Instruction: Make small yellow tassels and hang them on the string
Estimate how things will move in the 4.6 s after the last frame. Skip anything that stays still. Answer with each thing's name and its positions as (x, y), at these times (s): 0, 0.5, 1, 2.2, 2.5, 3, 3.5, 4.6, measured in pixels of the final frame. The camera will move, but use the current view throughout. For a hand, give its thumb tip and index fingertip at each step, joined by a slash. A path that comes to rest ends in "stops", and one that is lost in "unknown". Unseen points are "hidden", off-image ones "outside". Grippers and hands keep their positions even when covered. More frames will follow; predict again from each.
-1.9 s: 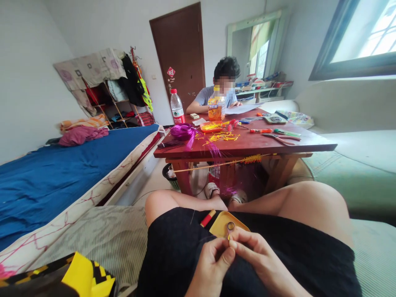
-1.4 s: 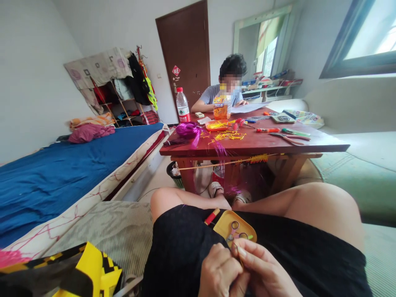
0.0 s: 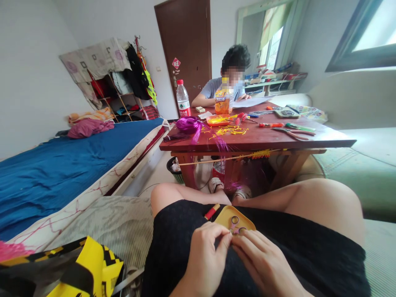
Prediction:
green-handled needle tool: hidden hidden hidden hidden hidden (252, 230) hidden (241, 236)
left hand: (229, 232)/(235, 245) (233, 234)/(236, 252) (235, 241)/(231, 254) (237, 238)/(232, 257) (238, 237)/(232, 255) (238, 247)/(237, 265) (236, 233)/(232, 252) (240, 230)/(238, 248)
right hand: (238, 242)/(232, 252) (238, 245)/(237, 257) (237, 246)/(236, 252) (239, 249)/(240, 257) (240, 243)/(239, 257) (242, 256)/(245, 259) (238, 243)/(237, 251) (241, 232)/(238, 231)

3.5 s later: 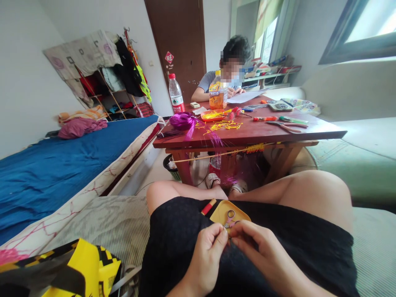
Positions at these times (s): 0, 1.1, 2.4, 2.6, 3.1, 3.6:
small yellow tassel: (226, 230) (230, 229) (233, 229) (231, 233) (230, 239) (219, 232)
green-handled needle tool: hidden (234, 231) (257, 219) (252, 232) (253, 233) (238, 238)
left hand: (230, 229)/(226, 247) (234, 225)/(232, 243) (231, 228)/(234, 250) (229, 228)/(237, 244) (228, 234)/(230, 246) (218, 226)/(220, 237)
right hand: (231, 239)/(231, 245) (235, 227)/(231, 226) (239, 221)/(238, 230) (236, 228)/(234, 238) (238, 227)/(236, 234) (245, 245)/(233, 239)

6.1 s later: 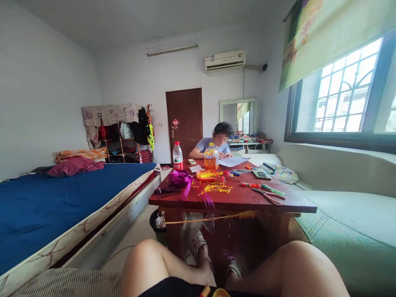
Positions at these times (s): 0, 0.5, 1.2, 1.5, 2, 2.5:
green-handled needle tool: hidden outside (253, 293) (252, 291) outside outside

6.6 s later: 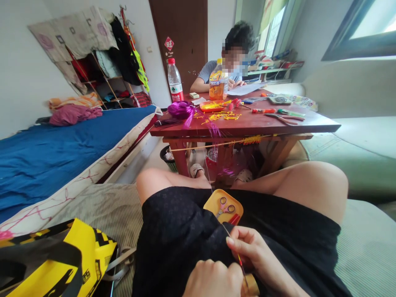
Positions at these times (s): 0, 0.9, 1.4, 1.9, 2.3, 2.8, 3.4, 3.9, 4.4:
small yellow tassel: (240, 262) hidden hidden hidden (208, 197) (205, 200) (204, 201) (203, 201) (206, 203)
green-handled needle tool: (230, 237) (260, 162) (246, 173) (233, 183) (229, 198) (214, 217) stops
small pink scissors: (223, 208) (223, 208) (223, 208) (223, 208) (223, 208) (223, 208) (221, 206) (253, 214) (234, 227)
left hand: (256, 289)/(235, 283) (208, 191)/(205, 189) (229, 204)/(230, 195) (222, 203)/(223, 202) (208, 190)/(211, 201) (199, 195)/(195, 205) (200, 195)/(198, 204) (200, 196)/(199, 206) (204, 198)/(203, 210)
right hand: (225, 237)/(236, 249) (254, 178)/(249, 187) unknown

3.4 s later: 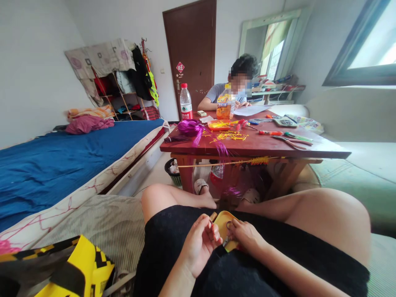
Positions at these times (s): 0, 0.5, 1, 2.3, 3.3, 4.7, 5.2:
small yellow tassel: (214, 224) (214, 224) (217, 228) (221, 232) (227, 229) hidden (224, 230)
small pink scissors: (231, 231) (267, 245) (253, 263) (240, 257) (238, 243) (235, 230) (235, 230)
red lighter: (244, 247) (244, 247) (244, 247) hidden hidden hidden (255, 231)
left hand: (211, 218)/(208, 228) (210, 219)/(209, 230) (215, 222)/(214, 235) (220, 227)/(220, 237) (225, 220)/(228, 221) (211, 214)/(208, 225) (228, 225)/(222, 236)
right hand: (230, 237)/(230, 232) (278, 241)/(272, 241) (252, 277)/(257, 272) (233, 260)/(231, 264) (230, 235)/(241, 256) (221, 236)/(221, 235) (248, 233)/(244, 229)

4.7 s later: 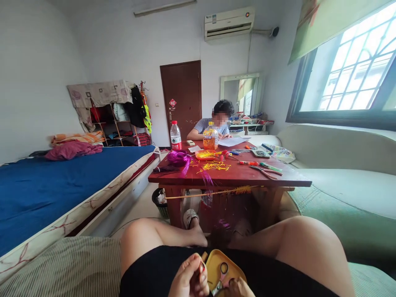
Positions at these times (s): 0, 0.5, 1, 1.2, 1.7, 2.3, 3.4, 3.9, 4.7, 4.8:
small yellow tassel: hidden (214, 275) (218, 275) (215, 276) (220, 283) (222, 283) (221, 279) stops
red lighter: hidden (245, 275) (234, 274) (234, 272) (231, 284) stops
left hand: (201, 256)/(198, 272) (217, 269)/(213, 285) (219, 273)/(217, 286) (216, 272)/(212, 285) (220, 276)/(214, 289) (220, 277)/(216, 291) (219, 276)/(216, 290) (219, 275)/(217, 289) (219, 276)/(220, 283) (219, 276)/(220, 284)
right hand: (216, 287)/(217, 285) (238, 278)/(235, 273) (225, 281)/(225, 281) (234, 278)/(226, 280) (229, 270)/outside stops

